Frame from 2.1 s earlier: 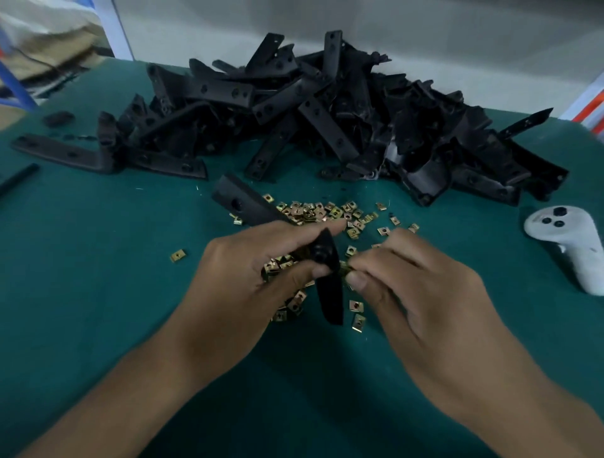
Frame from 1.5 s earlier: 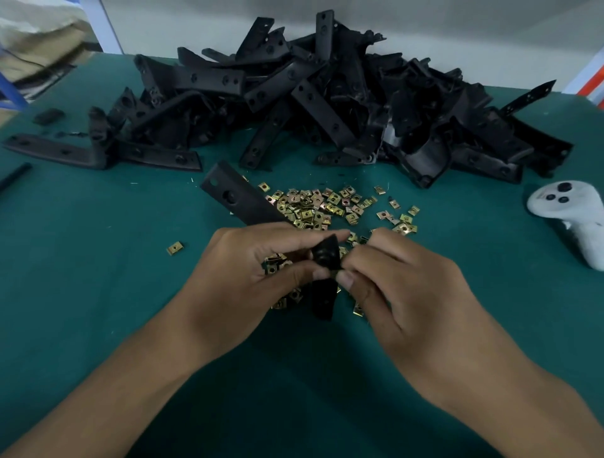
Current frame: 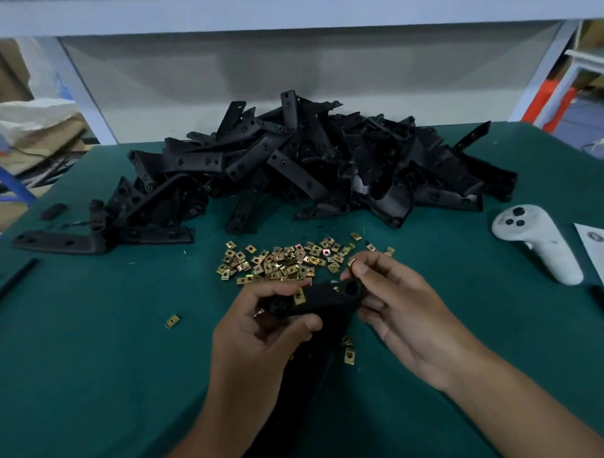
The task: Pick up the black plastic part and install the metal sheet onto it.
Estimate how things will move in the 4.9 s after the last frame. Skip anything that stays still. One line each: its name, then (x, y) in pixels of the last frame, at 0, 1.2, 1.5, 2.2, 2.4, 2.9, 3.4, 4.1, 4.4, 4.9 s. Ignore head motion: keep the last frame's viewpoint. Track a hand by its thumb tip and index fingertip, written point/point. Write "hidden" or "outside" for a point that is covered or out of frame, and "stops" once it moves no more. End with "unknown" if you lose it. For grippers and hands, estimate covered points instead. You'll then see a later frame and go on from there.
black L-shaped plastic part: (316, 340) (330, 339) (327, 345) (325, 349) (326, 349) (321, 345) (303, 326) (456, 324) outside hidden
small brass metal clip: (299, 297) (303, 303) (304, 306) (307, 311) (308, 312) (303, 308) (278, 287) (409, 273) outside hidden
small brass metal clip: (352, 263) (359, 258) (345, 277) (342, 297) (345, 303) (342, 312) (314, 280) (466, 256) outside hidden
left hand: (316, 323)/(298, 292) (321, 328)/(309, 303) (323, 329)/(305, 298) (323, 326)/(310, 300) (324, 329)/(309, 298) (316, 331)/(308, 296) (296, 310)/(284, 285) (425, 301)/(415, 266) outside unknown
right hand: (353, 268)/(348, 269) (359, 261)/(350, 255) (351, 275)/(345, 269) (341, 292)/(345, 296) (349, 295)/(350, 299) (348, 299)/(341, 308) (339, 294)/(323, 274) (466, 331)/(475, 329) outside unknown

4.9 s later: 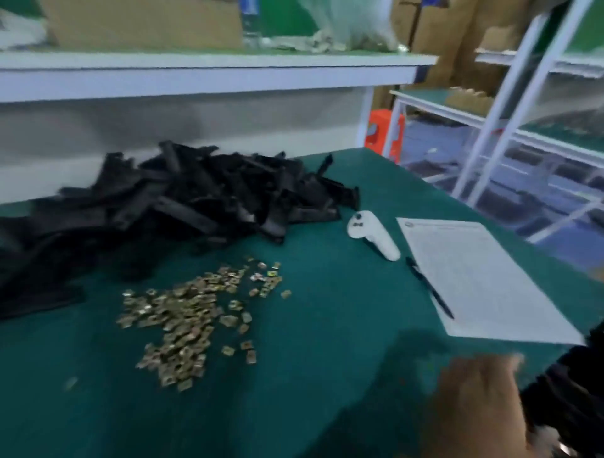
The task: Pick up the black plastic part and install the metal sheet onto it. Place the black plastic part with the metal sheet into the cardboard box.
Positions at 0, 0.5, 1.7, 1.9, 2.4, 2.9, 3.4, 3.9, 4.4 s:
black L-shaped plastic part: hidden hidden (152, 311) (184, 325) (216, 344) (214, 360) (221, 365) stops
small brass metal clip: hidden hidden hidden hidden (233, 276) (223, 291) (220, 316) (216, 321) (216, 320)

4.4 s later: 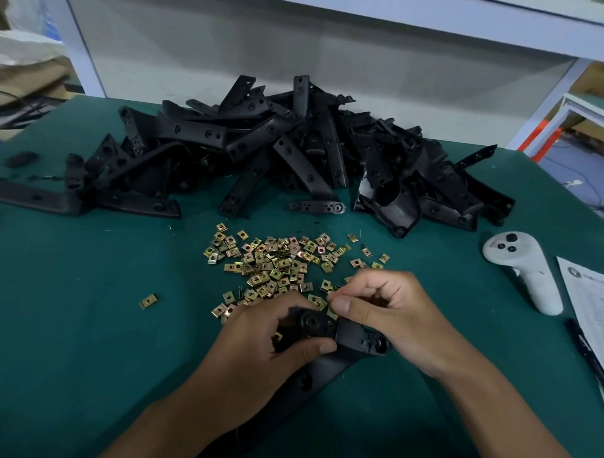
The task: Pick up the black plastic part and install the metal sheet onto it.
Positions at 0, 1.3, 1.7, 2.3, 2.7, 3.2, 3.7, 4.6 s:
black L-shaped plastic part: (319, 370) (325, 348) (315, 336) (312, 338) (312, 344) (306, 349) (309, 346) (310, 326)
small brass metal clip: (331, 310) (318, 312) (307, 296) (309, 298) (311, 306) (312, 312) (309, 303) (296, 284)
small brass metal clip: hidden hidden (347, 280) (342, 290) (345, 301) (344, 306) (347, 310) (340, 285)
left hand: (333, 342)/(322, 329) (328, 335)/(323, 293) (315, 315)/(306, 284) (314, 321)/(313, 286) (316, 327)/(317, 293) (317, 336)/(322, 299) (313, 325)/(316, 291) (314, 298)/(301, 278)
right hand: (331, 301)/(332, 302) (337, 289)/(336, 278) (348, 274)/(346, 275) (346, 284)/(340, 285) (344, 295)/(346, 295) (345, 303)/(344, 305) (343, 299)/(345, 305) (335, 299)/(334, 270)

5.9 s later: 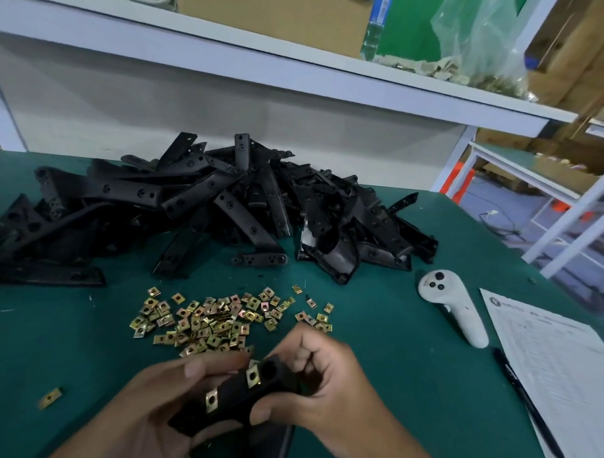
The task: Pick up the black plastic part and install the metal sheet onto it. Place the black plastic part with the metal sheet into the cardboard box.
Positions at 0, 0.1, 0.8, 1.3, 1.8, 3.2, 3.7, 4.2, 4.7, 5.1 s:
black L-shaped plastic part: (269, 425) (267, 439) outside (259, 452) (303, 407) hidden hidden hidden hidden hidden
black L-shaped plastic part: (335, 255) (335, 255) (335, 255) (335, 255) (335, 255) (335, 255) (361, 257) (251, 373) (235, 392) (245, 399)
small brass metal clip: (211, 400) hidden hidden hidden (248, 363) hidden hidden hidden hidden hidden
small brass metal clip: (253, 376) (245, 385) hidden hidden (291, 336) hidden hidden hidden hidden hidden
right hand: (244, 411)/(268, 368) (235, 419)/(260, 374) (231, 408)/(244, 382) (238, 402)/(245, 381) (288, 348)/(298, 328) (465, 360)/(447, 375) (375, 257)/(379, 245) (321, 301)/(283, 310) (297, 328)/(296, 308) (300, 322)/(310, 322)

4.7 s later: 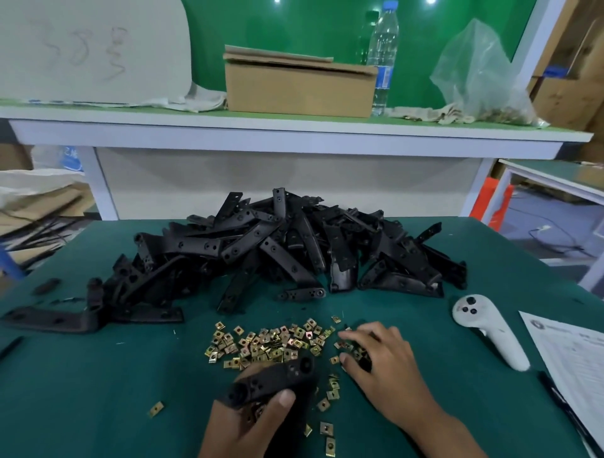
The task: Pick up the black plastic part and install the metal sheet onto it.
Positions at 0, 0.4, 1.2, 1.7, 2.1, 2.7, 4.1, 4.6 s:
black L-shaped plastic part: (293, 401) (301, 405) (311, 436) (305, 443) (305, 448) (305, 444) (300, 427) (300, 438)
small brass metal clip: hidden (346, 349) (303, 379) (305, 376) (305, 384) (308, 384) (283, 381) (288, 393)
small brass metal clip: hidden hidden hidden hidden hidden hidden (338, 347) (319, 370)
left hand: (301, 390)/(297, 374) (299, 402)/(282, 362) (322, 420)/(294, 380) (311, 420)/(292, 380) (311, 417)/(293, 382) (313, 415)/(294, 376) (306, 400)/(286, 360) (311, 421)/(296, 385)
right hand: (339, 353)/(336, 336) (340, 348)/(349, 347) (308, 376)/(308, 375) (310, 369)/(308, 375) (304, 377)/(311, 384) (311, 372)/(314, 386) (342, 348)/(337, 344) (321, 374)/(317, 357)

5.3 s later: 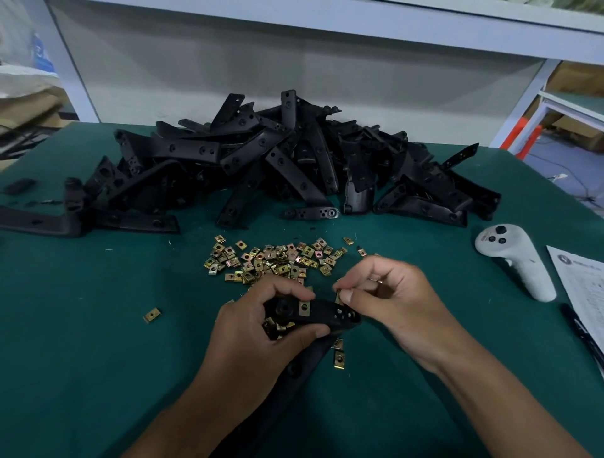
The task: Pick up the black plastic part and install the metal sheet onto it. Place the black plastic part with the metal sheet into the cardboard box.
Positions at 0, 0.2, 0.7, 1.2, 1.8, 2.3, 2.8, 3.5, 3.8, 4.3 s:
black L-shaped plastic part: (310, 357) (309, 357) (306, 348) (311, 320) outside hidden hidden hidden hidden hidden
black L-shaped plastic part: (298, 180) (298, 180) (298, 180) (298, 180) (298, 180) (298, 180) (298, 180) (305, 215) (270, 273) (239, 296)
small brass metal clip: (304, 309) (303, 309) (295, 301) (289, 279) outside hidden hidden hidden hidden hidden
small brass metal clip: (339, 297) (340, 300) (333, 303) (328, 273) outside hidden hidden hidden hidden hidden
left hand: (325, 331)/(309, 295) (325, 332)/(309, 296) (325, 323)/(300, 289) (300, 302)/(288, 277) outside outside (266, 271)/(282, 301) (277, 272)/(266, 257) (320, 306)/(258, 225) (243, 251)/(208, 218)
right hand: (338, 296)/(336, 288) (339, 297)/(340, 292) (338, 288)/(332, 269) (328, 292)/(325, 269) unknown

